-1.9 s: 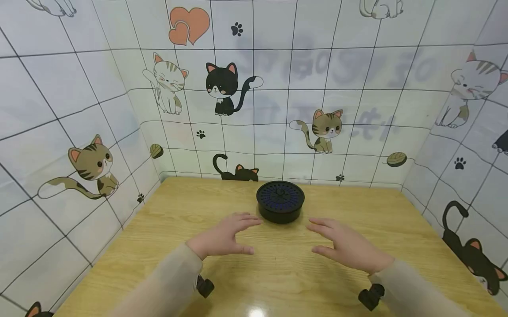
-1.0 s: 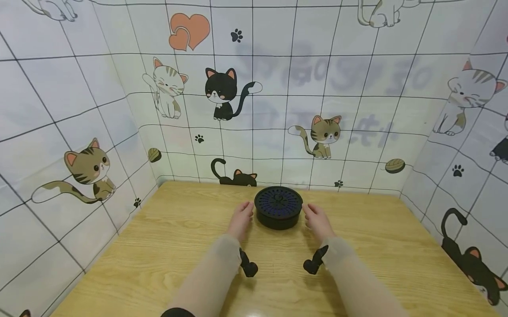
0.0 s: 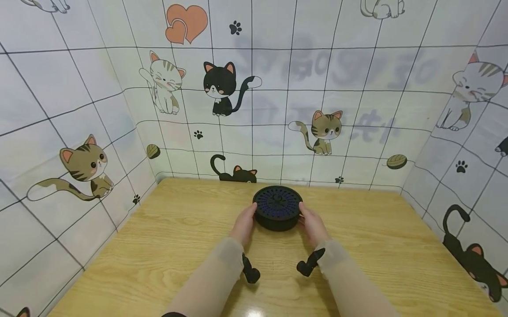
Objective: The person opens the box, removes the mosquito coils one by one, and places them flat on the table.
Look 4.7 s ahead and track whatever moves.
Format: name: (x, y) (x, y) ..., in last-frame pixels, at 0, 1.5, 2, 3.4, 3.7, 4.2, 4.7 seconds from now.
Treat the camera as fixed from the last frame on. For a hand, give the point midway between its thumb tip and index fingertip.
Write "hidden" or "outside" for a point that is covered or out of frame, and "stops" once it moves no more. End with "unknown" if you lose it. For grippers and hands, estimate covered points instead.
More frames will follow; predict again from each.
round black mosquito coil box: (278, 216) (277, 236) stops
black slotted lid: (278, 202) (277, 222) (277, 223) (278, 222) (276, 220) (261, 209) (232, 207)
left hand: (258, 204) (256, 226) (254, 227) (280, 217) (279, 216) (263, 202) (233, 202)
right hand: (303, 205) (305, 227) (306, 226) (303, 228) (303, 229) stops

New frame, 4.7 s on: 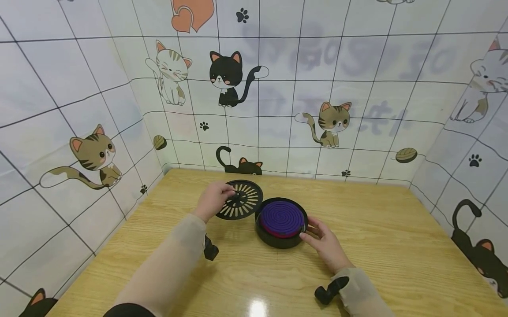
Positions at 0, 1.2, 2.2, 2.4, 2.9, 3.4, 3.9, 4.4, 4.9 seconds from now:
black slotted lid: (237, 199) (208, 220) stops
left hand: (238, 194) (211, 214) (237, 209) (251, 214) (263, 218) stops

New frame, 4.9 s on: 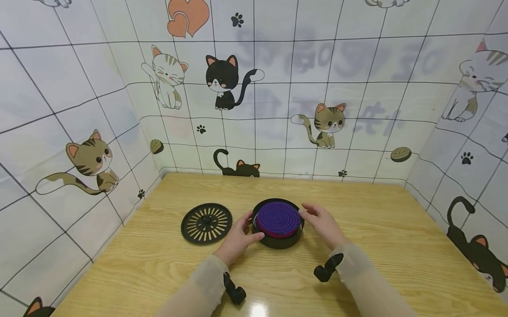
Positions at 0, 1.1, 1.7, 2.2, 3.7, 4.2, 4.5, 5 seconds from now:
purple mosquito coil: (279, 217) (275, 218) (274, 217) (274, 217) (276, 214) (294, 199) (308, 193) (314, 200)
right hand: (304, 207) (290, 210) (290, 206) (290, 207) (291, 207) (310, 196) (323, 193) (330, 200)

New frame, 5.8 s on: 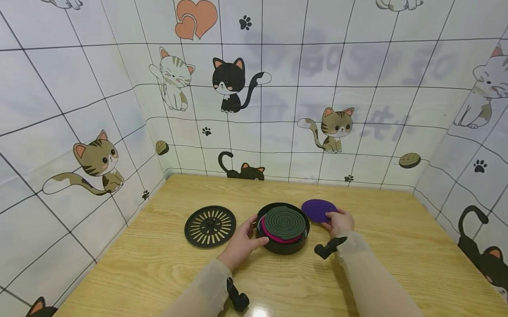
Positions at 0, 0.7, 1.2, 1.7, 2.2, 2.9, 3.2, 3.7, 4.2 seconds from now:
right hand: (335, 212) (335, 216) (338, 217) (340, 218) (342, 218) (318, 209) (307, 207) (301, 208) (298, 210)

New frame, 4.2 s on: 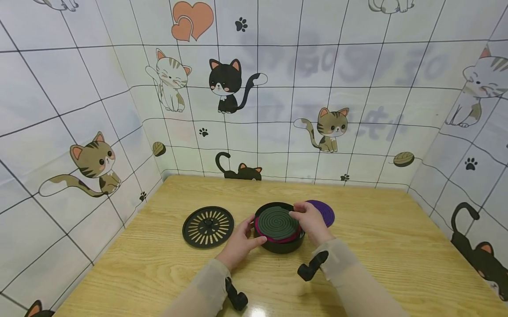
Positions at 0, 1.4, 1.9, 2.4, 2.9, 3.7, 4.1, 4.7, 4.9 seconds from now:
dark green mosquito coil: (279, 222) (278, 221) (278, 221) (277, 221) (278, 220) (277, 220) (280, 217) (302, 208) (312, 206)
right hand: (295, 209) (295, 208) (295, 209) (292, 210) (292, 211) (294, 211) (298, 210) (319, 204) (331, 202)

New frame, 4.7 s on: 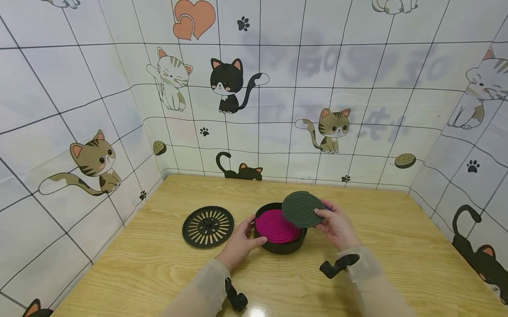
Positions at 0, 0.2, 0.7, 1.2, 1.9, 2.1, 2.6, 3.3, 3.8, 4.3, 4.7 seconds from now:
dark green mosquito coil: (303, 209) (313, 207) (332, 208) (348, 213) (356, 217) stops
right hand: (320, 205) (332, 203) (350, 206) (365, 214) (375, 220) (375, 220) (373, 220) (376, 224) (378, 226) (377, 227) (371, 222)

